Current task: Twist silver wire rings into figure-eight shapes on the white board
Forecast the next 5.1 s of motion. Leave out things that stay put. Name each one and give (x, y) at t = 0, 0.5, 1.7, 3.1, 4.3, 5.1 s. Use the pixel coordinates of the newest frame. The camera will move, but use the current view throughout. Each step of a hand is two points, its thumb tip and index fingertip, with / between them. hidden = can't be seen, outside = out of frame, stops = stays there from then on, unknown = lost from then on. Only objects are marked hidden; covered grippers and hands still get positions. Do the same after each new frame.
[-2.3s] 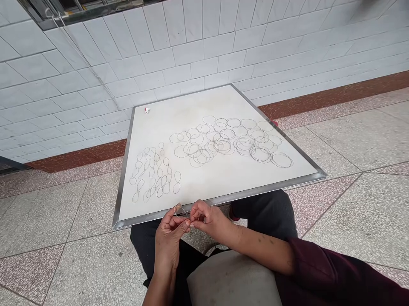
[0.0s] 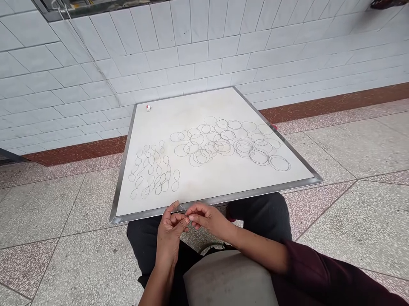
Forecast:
right hand: (188, 217)/(188, 217) (188, 216)/(189, 217) (189, 219)/(184, 211) (187, 231)/(187, 219) (184, 232)/(187, 225) (186, 228)/(187, 224)

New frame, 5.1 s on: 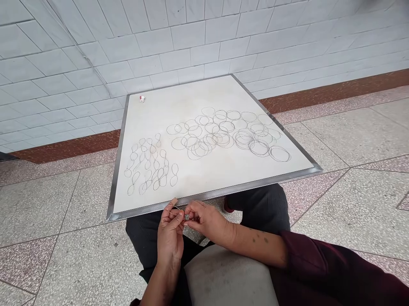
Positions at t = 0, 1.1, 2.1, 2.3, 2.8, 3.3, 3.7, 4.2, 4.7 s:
silver wire figure-eight: (182, 214) (183, 213) (180, 212) (181, 212) (182, 212) (182, 211) (185, 212) (186, 216) (186, 222)
left hand: (183, 211)/(175, 200) (186, 213)/(178, 200) (184, 210)/(174, 199) (183, 210)/(174, 199) (183, 210)/(175, 200) (186, 209)/(179, 198) (189, 211)/(180, 200) (187, 212)/(178, 198) (189, 218)/(180, 203)
right hand: (186, 223)/(187, 219) (188, 219)/(189, 218) (187, 225)/(189, 218) (186, 222)/(188, 219) (188, 223)/(187, 218) (191, 221)/(187, 219) (191, 222)/(190, 221) (190, 221)/(192, 220) (187, 234)/(192, 228)

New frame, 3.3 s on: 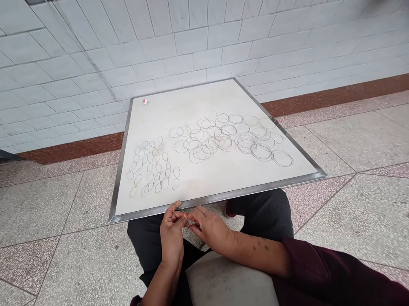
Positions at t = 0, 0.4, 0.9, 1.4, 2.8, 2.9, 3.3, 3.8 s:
silver wire figure-eight: (183, 214) (187, 215) (187, 219) (187, 225) (188, 223) stops
left hand: (187, 212)/(180, 202) (190, 215)/(182, 204) (189, 216)/(180, 201) (190, 222)/(182, 206) (201, 230)/(191, 209) (202, 231)/(192, 209) (199, 228)/(191, 210) (198, 235)/(190, 213)
right hand: (193, 225)/(189, 222) (192, 225)/(191, 225) (192, 225)/(194, 224) (188, 238)/(193, 232) (190, 226)/(189, 224) (190, 225)/(185, 224) (190, 225)/(186, 225) (189, 220)/(187, 216)

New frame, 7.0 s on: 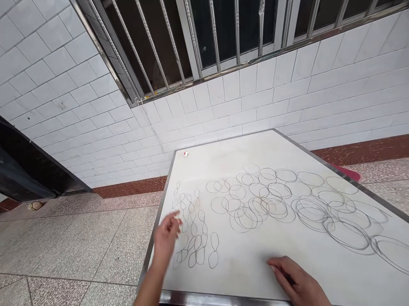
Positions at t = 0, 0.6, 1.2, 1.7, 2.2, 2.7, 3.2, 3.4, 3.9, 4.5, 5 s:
silver wire ring: hidden hidden (227, 207) (235, 216) (247, 231) (249, 235) (264, 246) (268, 266) outside outside outside
left hand: (177, 219)/(178, 215) outside outside outside (216, 293)/(221, 285) (240, 257)/(237, 245) (248, 245)/(246, 235) (242, 248)/(245, 242) outside/(253, 305) outside outside
right hand: (272, 270)/(269, 269) (275, 272)/(268, 271) (226, 214)/(223, 215) unknown

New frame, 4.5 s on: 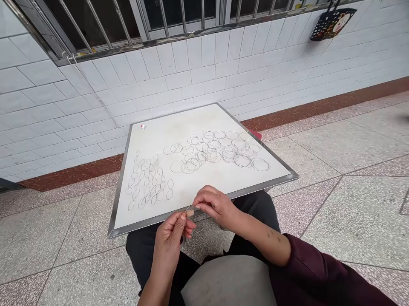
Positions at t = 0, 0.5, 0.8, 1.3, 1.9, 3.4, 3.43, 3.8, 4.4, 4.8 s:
silver wire ring: (195, 218) (198, 223) (198, 225) (200, 232) (201, 229) (193, 214) (194, 214) (193, 214) (204, 227) (201, 226)
left hand: (185, 214)/(192, 218) (188, 218)/(195, 219) (188, 218)/(196, 223) (192, 221)/(197, 227) (192, 226)/(192, 230) (181, 218)/(179, 223) (181, 218)/(179, 222) (179, 220)/(182, 221) (192, 227)/(197, 230) (198, 227)/(203, 236)
right hand: (197, 205)/(194, 206) (196, 212)/(193, 212) (196, 213)/(194, 215) (196, 220)/(193, 220) (196, 222)/(192, 213) (206, 210)/(194, 210) (206, 212)/(194, 210) (205, 219)/(193, 215) (219, 242)/(188, 223) (205, 234)/(191, 225)

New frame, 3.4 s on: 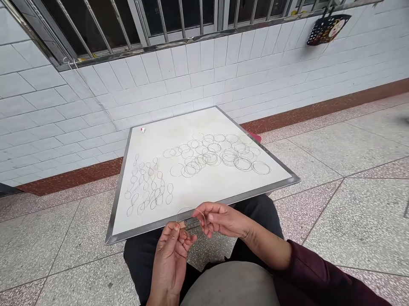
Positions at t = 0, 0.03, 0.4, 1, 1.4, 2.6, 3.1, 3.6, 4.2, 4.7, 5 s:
silver wire ring: (193, 220) (193, 220) (192, 221) (204, 234) (201, 234) (199, 238) (198, 238) (199, 239) (192, 227) stops
left hand: (180, 225)/(179, 230) (180, 225)/(179, 229) (179, 226)/(182, 228) (192, 234)/(198, 237) (198, 235)/(204, 244) (199, 235)/(200, 250) (200, 238)/(200, 252) (201, 236)/(202, 251) (192, 231)/(197, 237) (191, 227)/(183, 212) (188, 224)/(184, 212)
right hand: (206, 217)/(194, 217) (207, 218)/(194, 217) (205, 226)/(192, 222) (220, 251)/(188, 230) (205, 242)/(191, 232) (202, 240)/(195, 233) (198, 237)/(195, 234) (200, 235)/(197, 234) (191, 225)/(193, 227) stops

